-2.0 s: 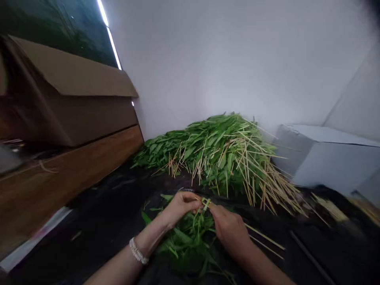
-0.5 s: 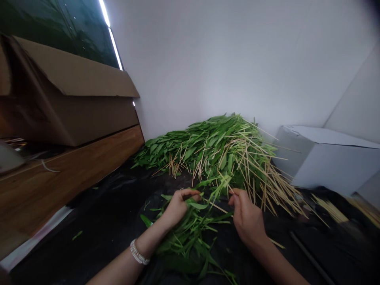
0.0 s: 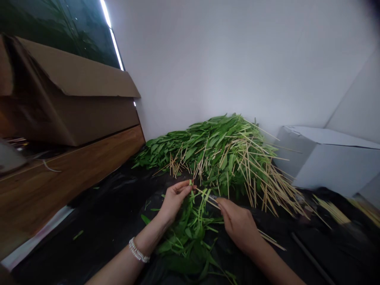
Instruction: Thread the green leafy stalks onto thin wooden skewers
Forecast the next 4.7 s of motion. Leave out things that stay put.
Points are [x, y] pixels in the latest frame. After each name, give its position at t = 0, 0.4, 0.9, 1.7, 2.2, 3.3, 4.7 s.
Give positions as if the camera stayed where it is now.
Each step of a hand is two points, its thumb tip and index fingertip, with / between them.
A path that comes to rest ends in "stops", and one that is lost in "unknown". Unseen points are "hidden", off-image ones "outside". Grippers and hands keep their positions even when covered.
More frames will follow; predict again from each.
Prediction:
thin wooden skewer: [235, 215] [234, 215] [234, 216] [237, 219] [237, 222] [244, 193] [233, 214]
bunch of green leafy stalks: [199, 214] [198, 214] [199, 214] [197, 215] [197, 217] [223, 189] [200, 214]
left hand: [194, 187]/[193, 182] [197, 189]/[198, 185] [196, 189]/[197, 187] [198, 191]/[198, 192] [202, 197]/[201, 198] [209, 224]/[206, 221] [194, 187]/[194, 185]
right hand: [222, 206]/[214, 203] [222, 208]/[213, 202] [222, 207]/[214, 202] [221, 209]/[212, 204] [218, 210]/[210, 205] [242, 192]/[237, 190] [221, 208]/[213, 205]

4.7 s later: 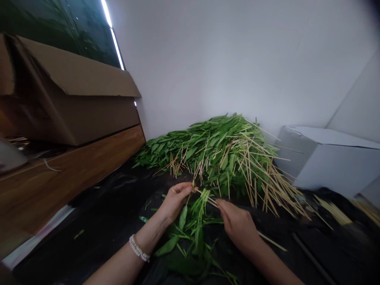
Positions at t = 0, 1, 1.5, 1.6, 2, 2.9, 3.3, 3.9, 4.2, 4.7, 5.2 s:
thin wooden skewer: [233, 215] [234, 215] [235, 217] [235, 218] [236, 220] [239, 193] [238, 194] [228, 203] [226, 208] stops
bunch of green leafy stalks: [199, 214] [199, 213] [198, 215] [198, 215] [197, 216] [211, 179] [209, 185] [198, 204] [191, 209] stops
left hand: [194, 187]/[194, 185] [197, 189]/[199, 187] [198, 192]/[200, 190] [198, 192]/[199, 189] [199, 194]/[197, 195] [195, 189]/[201, 192] [198, 198]/[198, 198] [190, 184]/[190, 185] [191, 185]/[191, 183] stops
right hand: [221, 208]/[213, 205] [221, 206]/[215, 206] [220, 208]/[213, 207] [220, 208]/[213, 207] [220, 209]/[212, 207] [239, 197]/[232, 193] [238, 199]/[232, 194] [228, 203]/[222, 204] [222, 206]/[215, 206] stops

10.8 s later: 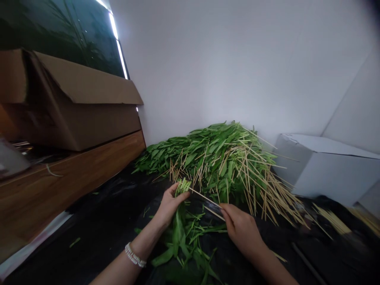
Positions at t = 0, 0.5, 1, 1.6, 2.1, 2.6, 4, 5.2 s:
thin wooden skewer: [217, 205] [230, 187] [241, 153] [245, 145] stops
bunch of green leafy stalks: [180, 212] [190, 175] [197, 142] [219, 139] [219, 139] [219, 139] hidden hidden
thin wooden skewer: hidden hidden [240, 233] [240, 233] [240, 233] [238, 223] [235, 211] [236, 221]
small green stalk: hidden hidden hidden hidden hidden [192, 214] [190, 203] [189, 202]
left hand: [191, 193]/[189, 185] [201, 208]/[201, 197] [200, 206]/[199, 198] [198, 203]/[198, 197] [199, 202]/[199, 203] [199, 219]/[199, 218] [194, 203]/[197, 199] [194, 196]/[194, 193]
right hand: [224, 211]/[217, 209] [238, 197]/[231, 191] [259, 174]/[254, 164] [269, 141]/[259, 135] [222, 199]/[221, 204] [225, 210]/[223, 214] [225, 206]/[220, 204] [220, 211]/[212, 204]

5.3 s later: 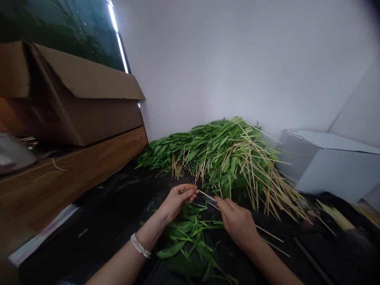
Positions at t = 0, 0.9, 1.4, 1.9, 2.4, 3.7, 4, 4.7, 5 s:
thin wooden skewer: [239, 215] [239, 217] [239, 218] [240, 222] [238, 224] [245, 211] [245, 211] [243, 215] [238, 215]
small green stalk: [192, 196] [194, 198] [194, 198] [195, 199] [196, 201] [211, 191] [211, 191] [207, 196] [205, 200]
green stalk with long leaf: hidden hidden hidden hidden hidden hidden [193, 222] [191, 208] [189, 207]
left hand: [197, 191]/[197, 188] [199, 192]/[198, 191] [199, 192]/[198, 192] [201, 194]/[200, 194] [203, 196]/[202, 197] [198, 220]/[196, 219] [200, 220]/[199, 220] [195, 188]/[196, 185] [197, 189]/[197, 188]
right hand: [223, 206]/[214, 199] [223, 208]/[213, 200] [221, 208]/[213, 201] [222, 209]/[211, 202] [218, 209]/[211, 207] [230, 198]/[223, 194] [230, 198]/[223, 194] [225, 202]/[218, 199] [222, 205]/[215, 200]

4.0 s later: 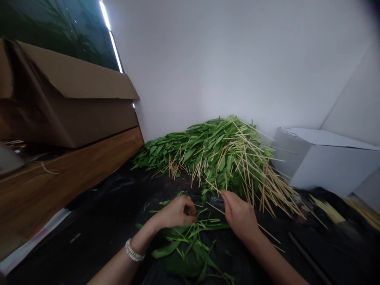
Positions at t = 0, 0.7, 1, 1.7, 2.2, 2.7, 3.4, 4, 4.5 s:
thin wooden skewer: [240, 209] [238, 213] [233, 213] [233, 215] [233, 216] [233, 218] [233, 220] [229, 219] [243, 195]
small green stalk: [207, 190] [203, 195] [201, 199] [200, 202] [199, 202] [199, 203] [198, 205] [202, 208] [234, 191]
green stalk with long leaf: [189, 222] [187, 208] [185, 208] [186, 209] [187, 210] [189, 210] [191, 211] [196, 213] [232, 202]
left hand: [197, 220]/[195, 219] [191, 188]/[191, 185] [193, 189]/[193, 188] [194, 191]/[197, 190] [195, 192]/[200, 190] [196, 193]/[200, 192] [199, 198]/[198, 198] [205, 206]/[202, 205] [207, 225]/[209, 220]
right hand: [225, 197]/[219, 193] [221, 201]/[214, 198] [218, 204]/[211, 200] [218, 206]/[209, 200] [217, 207]/[208, 201] [216, 207]/[207, 202] [214, 209]/[206, 204] [212, 210]/[204, 207] [238, 190]/[233, 188]

